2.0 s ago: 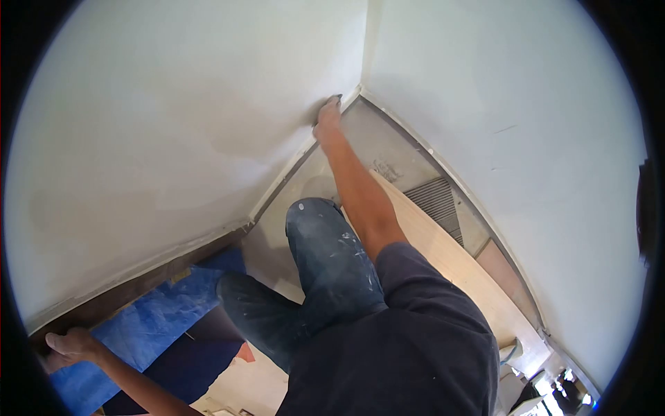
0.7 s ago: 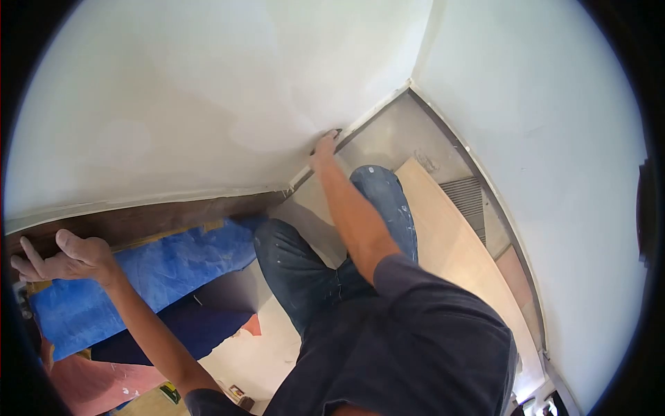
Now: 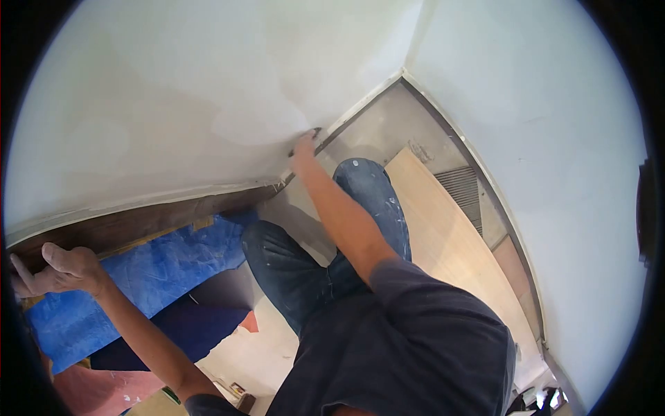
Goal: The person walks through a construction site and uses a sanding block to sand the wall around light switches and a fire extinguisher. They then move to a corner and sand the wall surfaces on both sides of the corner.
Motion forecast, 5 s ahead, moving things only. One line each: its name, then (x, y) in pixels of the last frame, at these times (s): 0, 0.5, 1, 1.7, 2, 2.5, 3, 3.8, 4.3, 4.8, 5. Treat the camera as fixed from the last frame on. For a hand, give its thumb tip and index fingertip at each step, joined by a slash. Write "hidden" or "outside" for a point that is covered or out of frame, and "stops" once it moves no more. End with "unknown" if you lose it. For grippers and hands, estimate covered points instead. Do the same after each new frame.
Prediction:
dark gray sanding block: (306, 140) (236, 93) (258, 118) (321, 143) (327, 171) (264, 182) (245, 66) (294, 63) (278, 73) hidden outside
right hand: (298, 123)/(299, 120) (219, 113)/(254, 81) (254, 140)/(275, 118) (340, 125)/(323, 121) (323, 169)/(329, 148) (286, 191)/(252, 152) (223, 84)/(219, 32) (274, 86)/(277, 48) (253, 104)/(248, 79) unknown

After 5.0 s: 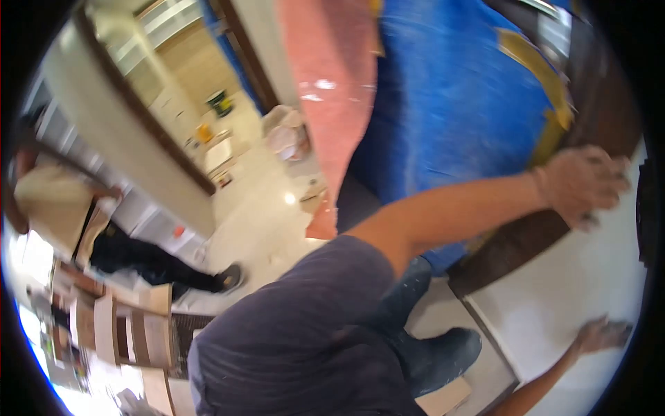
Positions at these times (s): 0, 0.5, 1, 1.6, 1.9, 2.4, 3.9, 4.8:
dark gray sanding block: (613, 335) (606, 338) (596, 326) (620, 322) (595, 315) (511, 309) (511, 308) (524, 302)
left hand: (598, 226)/(609, 203) (597, 224)/(603, 202) (607, 219)/(617, 198) (607, 224)/(620, 202) (605, 218)/(617, 198) (604, 214)/(616, 198) (595, 197)/(607, 180) (594, 195)/(603, 180)

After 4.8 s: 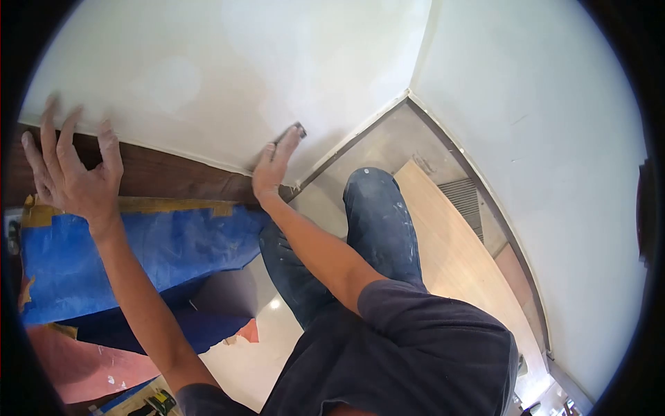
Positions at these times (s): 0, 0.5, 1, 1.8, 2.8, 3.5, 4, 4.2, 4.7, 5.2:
dark gray sanding block: (287, 139) (269, 134) (245, 132) (306, 152) (279, 141) (275, 150) (275, 120) (290, 117) (265, 104) (312, 159)
left hand: (98, 118)/(78, 111) (99, 118)/(79, 109) (100, 117)/(79, 111) (99, 118)/(76, 114) (81, 123)/(59, 125) (82, 127)/(63, 125) (85, 118)/(68, 114) (93, 120)/(73, 114) stops
right hand: (269, 139)/(295, 122) (249, 147)/(269, 119) (234, 156)/(253, 124) (304, 141)/(320, 141) (266, 145)/(287, 137) (269, 149)/(292, 142) (256, 140)/(276, 111) (282, 128)/(302, 107) (244, 124)/(268, 85) (315, 144)/(323, 143)

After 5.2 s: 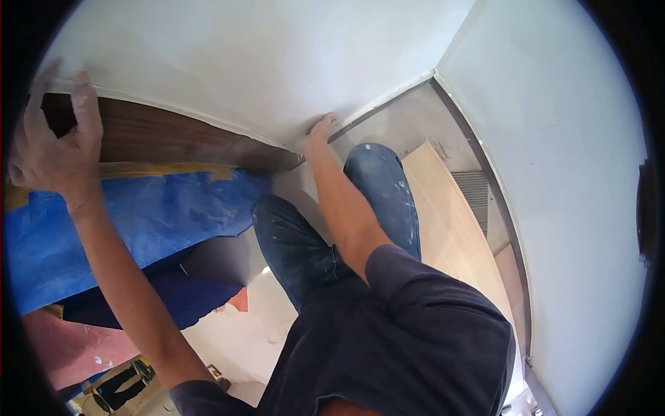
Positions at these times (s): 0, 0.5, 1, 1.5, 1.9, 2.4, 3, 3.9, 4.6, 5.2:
dark gray sanding block: (323, 127) (296, 75) hidden outside outside outside hidden outside hidden hidden
right hand: (329, 111)/(336, 111) (254, 98)/(282, 62) unknown

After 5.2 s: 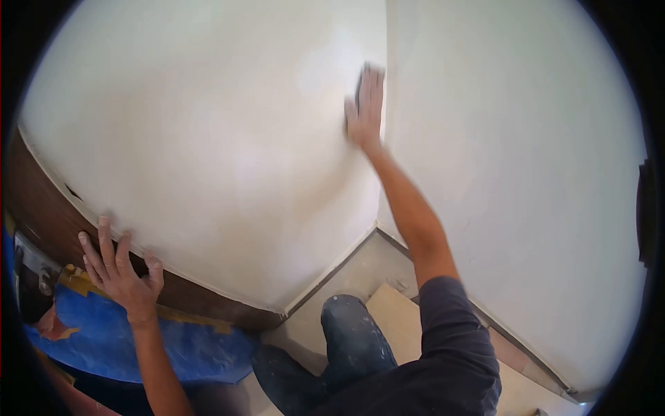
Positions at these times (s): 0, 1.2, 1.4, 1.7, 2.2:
dark gray sanding block: (369, 89) (349, 38) (347, 35) (335, 32) (348, 35)
right hand: (346, 99)/(367, 71) (319, 46)/(345, 15) (309, 51)/(338, 19) (304, 43)/(333, 13) (317, 52)/(339, 22)

